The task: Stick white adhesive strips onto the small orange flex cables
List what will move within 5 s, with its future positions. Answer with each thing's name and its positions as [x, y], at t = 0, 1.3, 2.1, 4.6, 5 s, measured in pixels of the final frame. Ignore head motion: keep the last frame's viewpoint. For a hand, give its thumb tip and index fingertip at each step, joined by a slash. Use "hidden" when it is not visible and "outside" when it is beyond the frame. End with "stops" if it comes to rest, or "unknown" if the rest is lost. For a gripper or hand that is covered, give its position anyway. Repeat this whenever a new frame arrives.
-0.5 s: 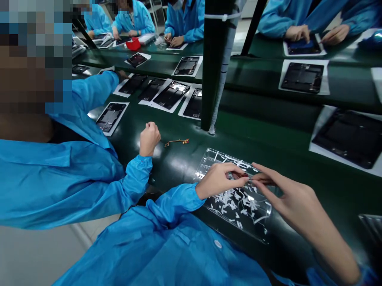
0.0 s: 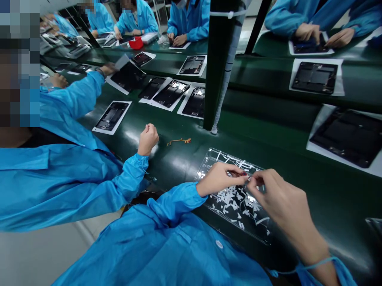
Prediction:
orange flex cable: [249, 178] [241, 166] [200, 142] hidden hidden
left hand: [247, 178]/[246, 178] [237, 169]/[237, 170] [186, 153]/[186, 147] outside outside
right hand: [253, 179]/[255, 181] [247, 171]/[249, 173] [195, 133]/[197, 135] outside outside

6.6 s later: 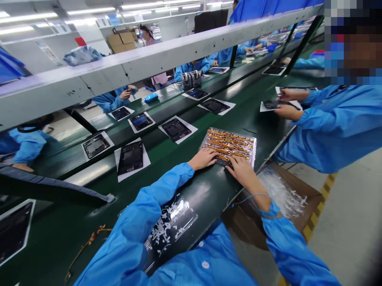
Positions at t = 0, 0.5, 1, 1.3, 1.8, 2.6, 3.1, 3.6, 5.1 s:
bunch of orange flex cables: [223, 157] [223, 157] [224, 154] [194, 150] [144, 186] [151, 178] [141, 183] [136, 186] [136, 186]
orange flex cable: hidden hidden hidden hidden hidden hidden [154, 179] [136, 195] [146, 202]
left hand: [217, 160]/[219, 154] [216, 158]/[218, 157] [216, 152]/[218, 154] [187, 153]/[187, 155] [140, 190]/[142, 194] [148, 186]/[150, 181] [149, 185]/[145, 174] [131, 200]/[132, 196] [143, 208]/[145, 204]
right hand: [226, 165]/[227, 158] [228, 166]/[229, 161] [229, 160]/[231, 157] [200, 153]/[204, 157] [146, 182]/[156, 181] [152, 180]/[158, 179] [150, 178]/[154, 177] [141, 195]/[144, 194] [146, 204]/[150, 204]

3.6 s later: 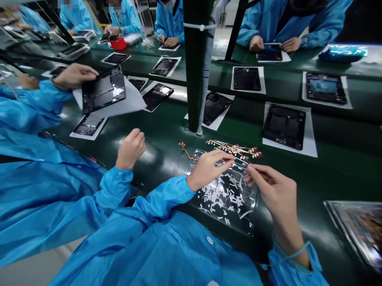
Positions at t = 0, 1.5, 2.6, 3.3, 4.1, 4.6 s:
orange flex cable: [241, 162] [235, 173] [229, 166] [233, 178] [218, 172] [238, 179]
left hand: [235, 161]/[238, 159] [232, 175]/[232, 172] [223, 159]/[227, 159] [232, 179]/[234, 179] [215, 174]/[221, 173] [238, 183]/[237, 181]
right hand: [248, 169]/[246, 168] [236, 175]/[233, 176] [234, 184]/[234, 183] [234, 184]/[232, 184] [269, 196]/[268, 176] [245, 187]/[240, 169]

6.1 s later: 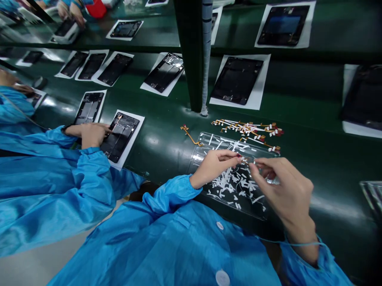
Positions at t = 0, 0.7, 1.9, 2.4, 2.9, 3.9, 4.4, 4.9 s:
orange flex cable: [246, 161] [245, 163] [246, 165] [245, 160] [243, 160] [176, 136] stops
left hand: [244, 161]/[242, 160] [245, 167]/[246, 165] [245, 167]/[248, 168] [242, 163]/[245, 170] [234, 161]/[238, 163] [159, 155]/[165, 151] [227, 181]/[212, 187] [228, 177]/[219, 187]
right hand: [254, 167]/[253, 163] [248, 165]/[248, 167] [251, 169]/[251, 170] [254, 172]/[252, 166] [253, 166]/[252, 167] [174, 122]/[181, 123] [260, 146]/[267, 150] [245, 139]/[248, 139]

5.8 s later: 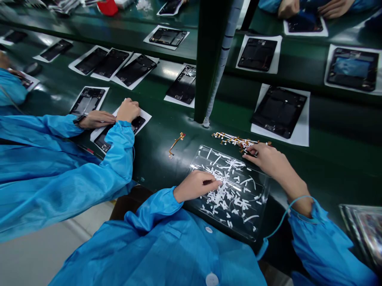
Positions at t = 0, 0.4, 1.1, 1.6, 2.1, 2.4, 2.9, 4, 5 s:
orange flex cable: [246, 151] [257, 156] [265, 180] [255, 183] [244, 177] [243, 181] [241, 178] [242, 183] [240, 172]
left hand: [223, 183]/[214, 192] [229, 179]/[227, 187] [269, 188]/[266, 181] [249, 182]/[249, 177] [242, 177]/[242, 175] [242, 179]/[243, 177] [229, 180]/[236, 178] [236, 181]/[235, 180] [239, 178]/[239, 167]
right hand: [244, 154]/[248, 154] [256, 159]/[259, 160] [270, 193]/[266, 186] [262, 188]/[260, 185] [245, 184]/[244, 181] [244, 186]/[243, 183] [250, 184]/[248, 184] [245, 186]/[241, 186] [245, 190]/[242, 186]

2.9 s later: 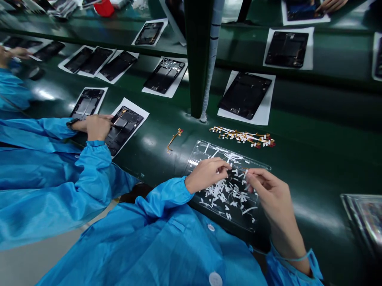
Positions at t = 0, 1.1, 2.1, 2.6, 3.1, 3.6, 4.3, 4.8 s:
orange flex cable: [238, 169] [238, 174] [235, 164] [239, 175] [238, 176] [220, 172] [240, 173] [237, 174]
left hand: [225, 172]/[232, 170] [232, 173]/[231, 172] [234, 169]/[234, 158] [240, 176]/[240, 171] [236, 177]/[244, 178] [220, 175]/[228, 174] [238, 179]/[242, 176] [173, 128]/[179, 122]
right hand: [245, 175]/[244, 175] [240, 177]/[237, 178] [241, 181]/[238, 178] [241, 183]/[238, 179] [241, 181]/[238, 180] [277, 191]/[272, 177] [249, 181]/[245, 157] [244, 178]/[244, 179]

